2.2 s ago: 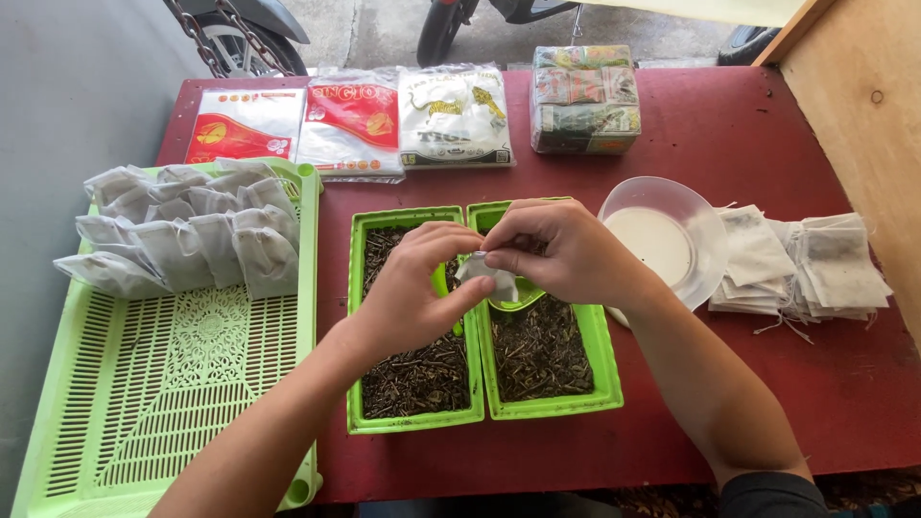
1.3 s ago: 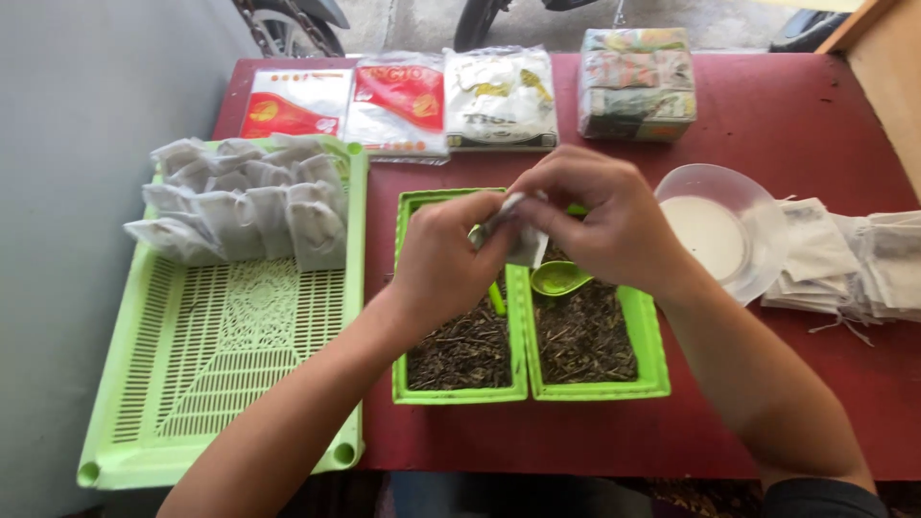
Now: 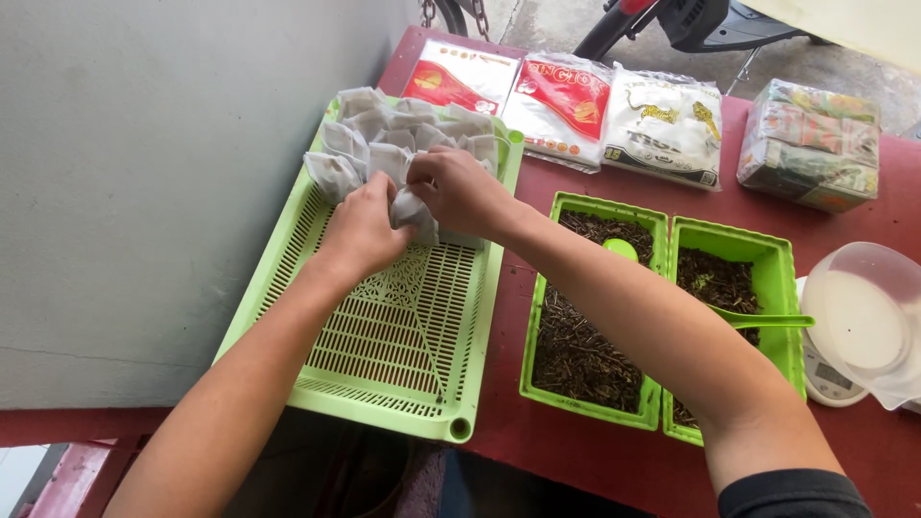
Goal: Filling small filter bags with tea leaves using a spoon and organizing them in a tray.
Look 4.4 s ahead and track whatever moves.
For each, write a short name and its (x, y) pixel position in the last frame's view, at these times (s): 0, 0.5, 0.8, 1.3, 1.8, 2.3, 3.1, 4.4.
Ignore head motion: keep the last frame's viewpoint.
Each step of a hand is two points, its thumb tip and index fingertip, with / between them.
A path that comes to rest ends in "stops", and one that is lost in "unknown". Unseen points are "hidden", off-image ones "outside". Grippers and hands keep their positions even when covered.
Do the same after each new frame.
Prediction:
filled white filter bag: (413, 214) (408, 190) (411, 191) (413, 212) stops
white drawstring filter bag: outside outside outside outside outside outside outside (767, 325)
left hand: (411, 227)/(390, 207) (419, 239)/(406, 232) (414, 239)/(406, 235) (560, 229)/(549, 227) (796, 301)/(769, 296) outside outside (742, 295)/(738, 282)
right hand: (412, 186)/(412, 188) (419, 234)/(417, 214) (421, 238)/(421, 217) (577, 224)/(568, 217) (825, 298)/(826, 293) outside outside (795, 295)/(799, 294)

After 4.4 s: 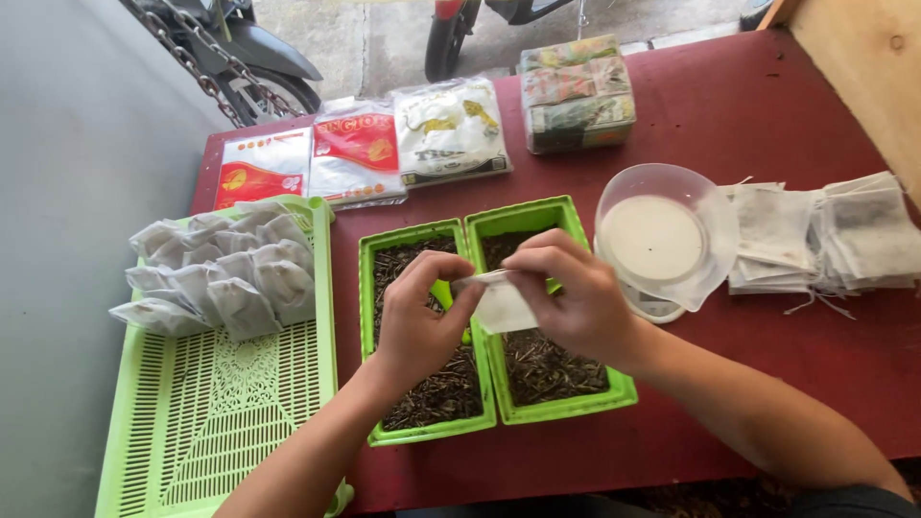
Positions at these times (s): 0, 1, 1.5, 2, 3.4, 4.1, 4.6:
white drawstring filter bag: (502, 301) (491, 272) (497, 271) (498, 287) (479, 311) (471, 307) (479, 310)
left hand: (479, 281)/(471, 272) (460, 270)/(456, 278) (473, 277)/(473, 283) (475, 282)/(486, 277) (464, 298)/(472, 296) (495, 323)/(469, 277) (497, 328)/(483, 282)
right hand: (507, 267)/(501, 268) (509, 260)/(510, 254) (527, 257)/(523, 255) (526, 263)/(525, 261) (491, 311)/(488, 309) (483, 343)/(474, 320) (483, 360)/(467, 293)

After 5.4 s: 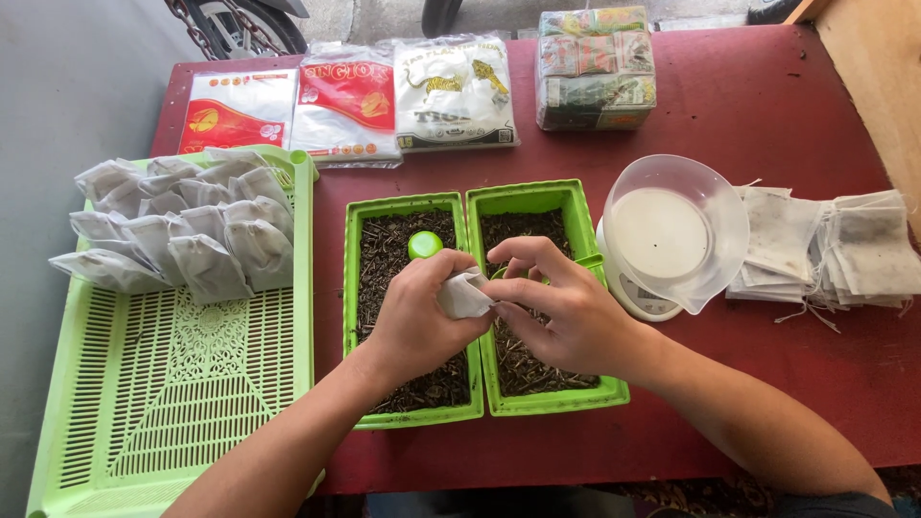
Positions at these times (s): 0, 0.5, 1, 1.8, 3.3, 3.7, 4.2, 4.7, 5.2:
green plastic spoon: (586, 262) (586, 262) (529, 280) (521, 299) (564, 298) (574, 347) (561, 300) (553, 303) (520, 320)
left hand: (494, 312)/(476, 274) (493, 307)/(482, 277) (493, 306)/(485, 285) stops
right hand: (499, 303)/(478, 292) (496, 309)/(488, 305) (541, 271)/(554, 265) (515, 297)/(516, 293) (557, 281)/(548, 271) (553, 335)/(564, 334) (547, 287)/(555, 287) (543, 290)/(551, 289) (512, 302)/(510, 313)

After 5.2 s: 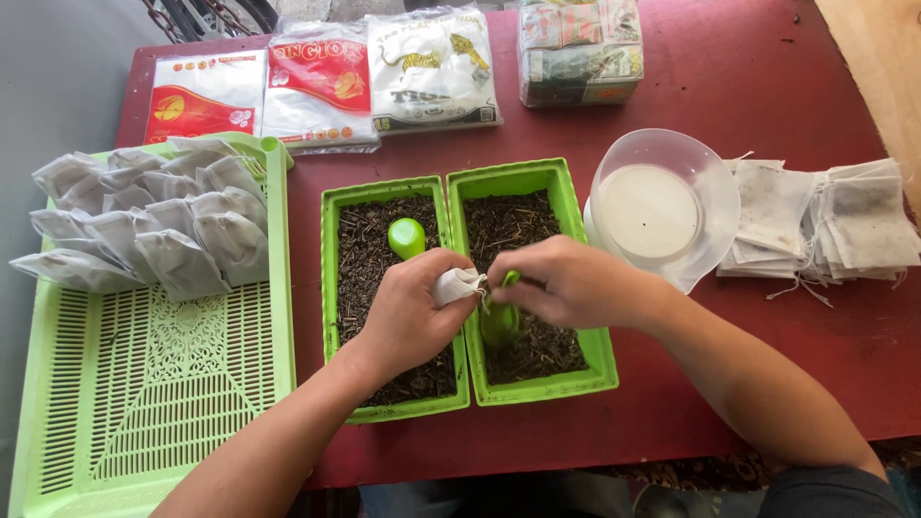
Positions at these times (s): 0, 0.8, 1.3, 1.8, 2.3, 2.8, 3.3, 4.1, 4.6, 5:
white drawstring filter bag: (456, 286) (454, 287) (452, 286) (447, 245) (446, 254) (449, 255) (450, 258) stops
green plastic spoon: (502, 311) (525, 304) (512, 293) (522, 197) (501, 221) (512, 204) (506, 220) (518, 244) (511, 258) (514, 257)
left hand: (474, 288)/(474, 275) (474, 290)/(475, 276) (473, 289)/(470, 275) (470, 249)/(466, 247) (470, 260)/(465, 256) (468, 261)/(467, 253) (469, 265)/(464, 252) (471, 278)/(469, 249) stops
right hand: (497, 291)/(496, 302) (527, 285)/(525, 291) (513, 278)/(511, 275) (533, 193)/(530, 187) (505, 229)/(504, 218) (522, 207)/(520, 196) (512, 220)/(513, 215) (518, 225)/(523, 238) (509, 236)/(514, 260) (508, 229)/(515, 263)

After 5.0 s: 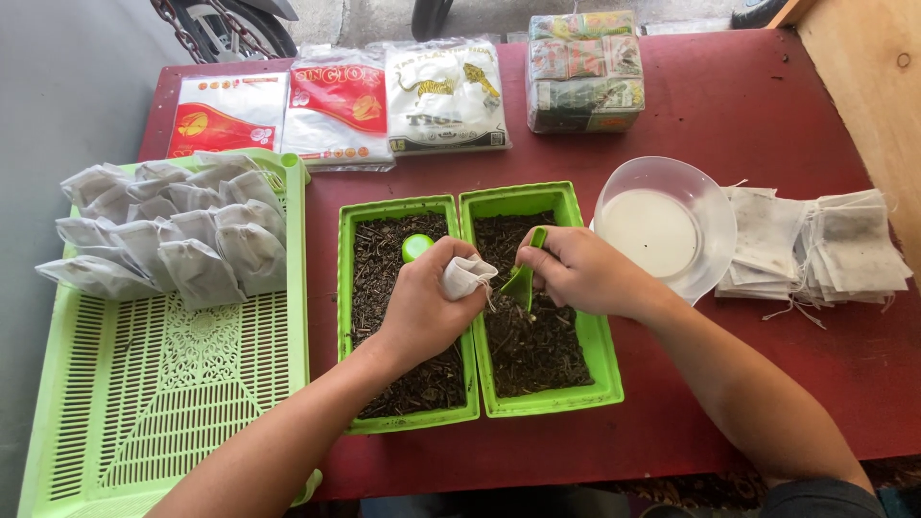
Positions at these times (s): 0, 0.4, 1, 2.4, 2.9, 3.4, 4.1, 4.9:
white drawstring filter bag: (466, 278) (464, 278) (465, 281) (476, 283) (475, 283) (482, 287) (455, 276) (442, 276)
green plastic spoon: (524, 275) (559, 248) (555, 263) (550, 238) (542, 247) (530, 252) (483, 261) (481, 267)
left hand: (483, 289)/(479, 263) (484, 290)/(478, 264) (485, 292)/(480, 268) (487, 293)/(488, 255) (482, 291)/(486, 248) (484, 295)/(485, 239) (491, 276)/(465, 226) (476, 280)/(457, 257)
right hand: (519, 248)/(525, 280) (566, 213)/(563, 239) (560, 212)/(555, 231) (574, 197)/(561, 211) (568, 206)/(555, 222) (551, 223)/(535, 243) (497, 284)/(484, 271) (507, 308)/(491, 294)

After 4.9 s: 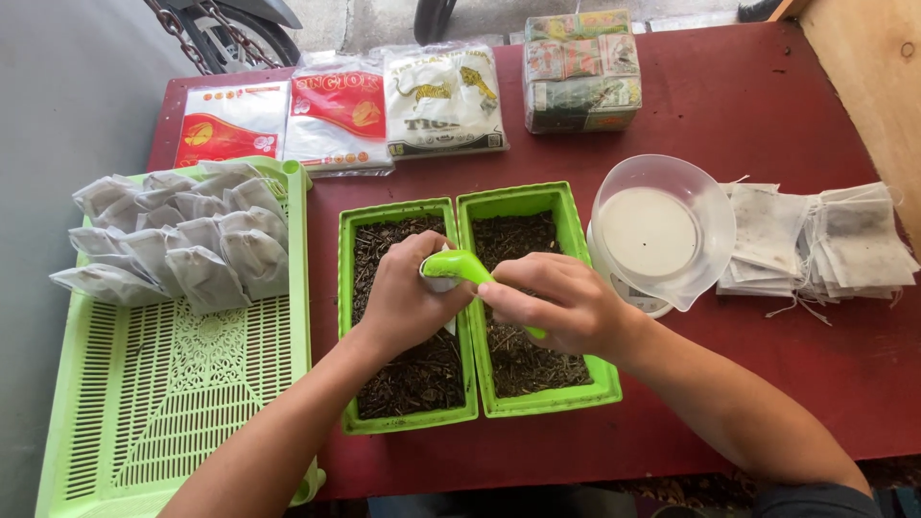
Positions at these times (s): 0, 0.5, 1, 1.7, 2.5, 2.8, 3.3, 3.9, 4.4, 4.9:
white drawstring filter bag: (439, 279) (444, 281) (449, 274) (447, 270) (448, 270) (449, 271) (451, 271) stops
green plastic spoon: (472, 270) (491, 270) (523, 252) (555, 301) (522, 230) (534, 239) (529, 230) (510, 306) (514, 254) (522, 223)
left hand: (473, 282)/(454, 260) (482, 278)/(458, 270) (480, 283)/(467, 273) (475, 268)/(475, 249) stops
right hand: (498, 311)/(482, 298) (522, 309)/(505, 287) (544, 273)/(535, 252) (549, 285)/(559, 283) (530, 239)/(525, 235) (539, 242)/(532, 233) (529, 239)/(522, 230) (514, 282)/(510, 297) (523, 232)/(517, 237) (523, 222)/(524, 220)

